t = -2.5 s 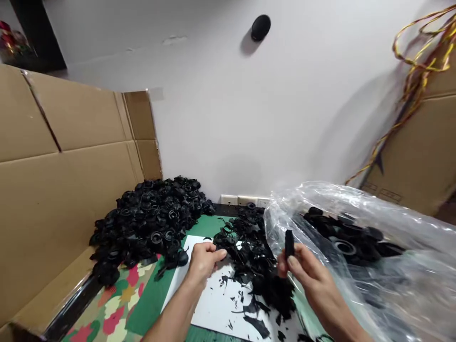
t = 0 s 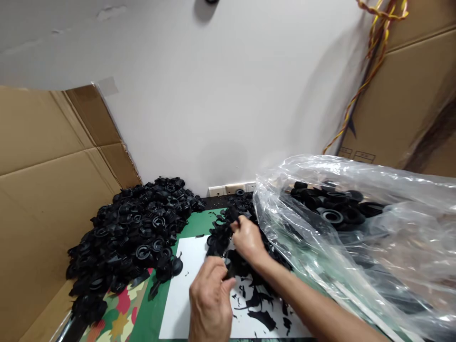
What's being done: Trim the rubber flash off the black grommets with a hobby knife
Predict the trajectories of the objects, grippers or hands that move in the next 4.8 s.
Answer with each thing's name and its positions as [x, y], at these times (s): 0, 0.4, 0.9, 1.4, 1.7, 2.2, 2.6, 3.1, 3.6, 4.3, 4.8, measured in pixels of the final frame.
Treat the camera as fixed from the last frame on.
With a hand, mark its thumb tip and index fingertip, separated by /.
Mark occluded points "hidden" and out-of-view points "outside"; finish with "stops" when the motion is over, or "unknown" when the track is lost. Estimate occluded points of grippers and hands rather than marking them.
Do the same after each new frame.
hobby knife with black handle: [236, 219] [243, 239] [231, 265] [243, 225] [256, 238] [238, 265] [239, 268] [250, 258] [247, 259] [243, 264] [243, 265]
black ribbed rubber grommet: [228, 271] [214, 262] [224, 276] [221, 274] [216, 270] [223, 273] [222, 280] [215, 274] [218, 279] [223, 283] [223, 286]
left hand: [224, 268]/[229, 273] [212, 257]/[210, 252] [225, 266]/[222, 267] [227, 268]/[226, 265] [216, 264]/[216, 257] [224, 276]/[222, 261] [231, 285]/[223, 266] [209, 268]/[216, 267] [216, 274]/[220, 262] [227, 291]/[219, 271] [223, 285]/[218, 275]
right hand: [227, 227]/[228, 229] [243, 242]/[249, 252] [237, 269]/[233, 276] [245, 231]/[245, 234] [248, 242]/[248, 247] [228, 272]/[232, 281] [225, 279]/[231, 289] [232, 261]/[234, 274] [229, 265]/[232, 280] [227, 276]/[234, 289] [227, 276]/[236, 292]

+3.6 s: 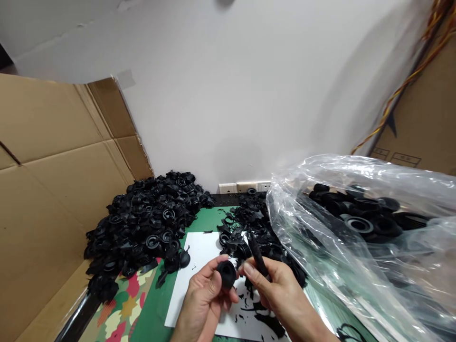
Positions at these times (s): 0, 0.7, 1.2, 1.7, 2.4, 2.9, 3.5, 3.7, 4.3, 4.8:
hobby knife with black handle: [258, 258] [253, 262] [253, 264] [273, 254] [284, 278] [277, 277] [308, 268] [292, 268] [255, 283] [271, 267]
black ribbed rubber grommet: [226, 275] [231, 279] [230, 282] [229, 286] [234, 289] [234, 291] [238, 300] [235, 293] [237, 284] [247, 272]
left hand: [225, 270]/[228, 259] [234, 288]/[227, 267] [231, 282]/[226, 271] [228, 288]/[229, 278] [234, 294]/[234, 283] [236, 297]/[237, 287] [237, 305]/[238, 296] [235, 299]/[235, 289] [236, 267]/[239, 278] [234, 293]/[238, 248]
right hand: [238, 263]/[241, 277] [235, 274]/[242, 287] [236, 274]/[244, 290] [256, 263]/[252, 267] [252, 280]/[258, 274] [247, 279]/[253, 276] [268, 261]/[270, 261] [260, 269]/[264, 265] [244, 289]/[241, 294] [250, 273]/[256, 285]

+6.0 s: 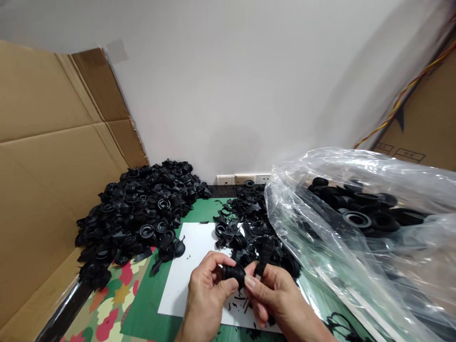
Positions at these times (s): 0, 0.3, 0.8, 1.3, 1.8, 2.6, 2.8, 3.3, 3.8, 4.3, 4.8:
hobby knife with black handle: [261, 265] [257, 269] [288, 268] [285, 276] [282, 272] [289, 266] [288, 268] [284, 273] [279, 276] [282, 268] [289, 273]
black ribbed rubber grommet: [234, 276] [232, 276] [226, 274] [225, 276] [226, 277] [227, 280] [227, 281] [227, 282] [229, 283] [232, 287] [232, 283]
left hand: [237, 279]/[235, 266] [234, 275]/[235, 270] [228, 271]/[231, 272] [228, 273]/[234, 276] [228, 275]/[234, 278] [232, 278]/[235, 278] [232, 279]/[235, 278] [233, 281]/[235, 278] [235, 281]/[238, 282] [235, 291]/[239, 288] [237, 293]/[232, 276]
right hand: [241, 272]/[244, 281] [239, 269]/[244, 286] [262, 267]/[256, 259] [254, 275]/[251, 271] [251, 272]/[250, 271] [262, 266]/[257, 263] [259, 269]/[255, 265] [253, 273]/[251, 270] [249, 278]/[245, 276] [263, 255]/[256, 255] [258, 273]/[254, 269]

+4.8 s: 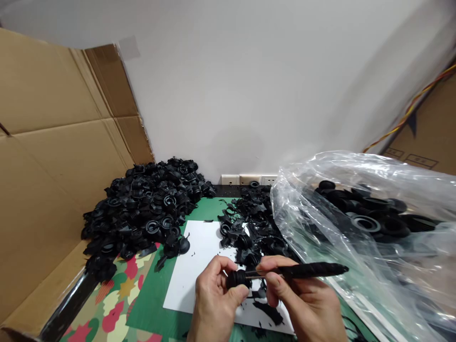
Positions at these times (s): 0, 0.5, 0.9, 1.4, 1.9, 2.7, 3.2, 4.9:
hobby knife with black handle: [299, 271] [290, 277] [288, 273] [292, 258] [297, 251] [258, 322] [288, 278] hidden
black ribbed rubber grommet: [239, 280] [236, 280] [236, 281] [239, 282] [235, 276] [226, 270] [223, 267] hidden
left hand: [243, 289]/[239, 273] [241, 286]/[239, 281] [241, 286]/[239, 283] [240, 293]/[237, 283] [239, 286]/[232, 269] [231, 278]/[228, 268] [215, 254]/[223, 258] [242, 261]/[248, 262]
right hand: [267, 270]/[262, 266] [259, 278]/[255, 276] [259, 273]/[253, 273] [273, 249]/[266, 250] [273, 250]/[269, 253] [263, 306]/[266, 325] [266, 277]/[266, 289] unknown

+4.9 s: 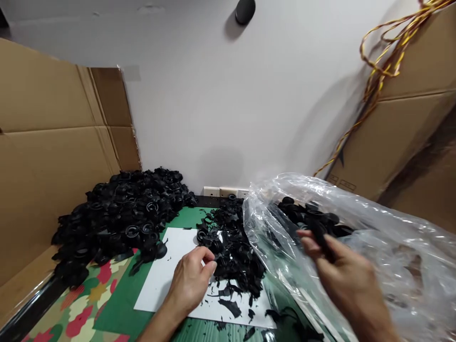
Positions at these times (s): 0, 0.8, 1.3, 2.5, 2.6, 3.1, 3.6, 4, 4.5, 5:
hobby knife with black handle: hidden [249, 243] [229, 269] [241, 215] [236, 218] [219, 259] [253, 220] [243, 245] [204, 292] [249, 241]
black ribbed rubber grommet: hidden [229, 261] [212, 272] [208, 271] [197, 264] [198, 258] [221, 296] [205, 270] [203, 268] [198, 267]
left hand: [212, 262]/[217, 263] [220, 271]/[219, 259] [209, 264]/[211, 272] [208, 266]/[201, 280] [200, 263]/[197, 278] [198, 257]/[202, 262] [216, 275]/[217, 286] [201, 263]/[205, 274] [209, 267]/[208, 274] [197, 259]/[198, 271]

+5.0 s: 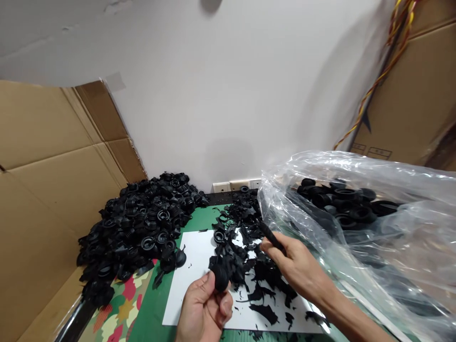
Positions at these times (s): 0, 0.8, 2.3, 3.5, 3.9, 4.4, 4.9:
hobby knife with black handle: [272, 238] [248, 267] [262, 214] [275, 250] [235, 275] [278, 269] [262, 266]
black ribbed rubber grommet: [219, 276] [235, 283] [234, 302] [222, 278] [233, 289] [209, 275] [215, 284]
left hand: [217, 268]/[220, 280] [235, 272]/[243, 281] [242, 303]/[243, 306] [217, 271]/[224, 270] [230, 281]/[234, 275] [205, 271]/[208, 261] [210, 282]/[213, 268]
right hand: [263, 238]/[270, 253] [241, 281]/[232, 280] [256, 217]/[261, 226] [261, 249]/[261, 263] [242, 275]/[236, 280] [263, 269]/[269, 285] [251, 275]/[251, 288]

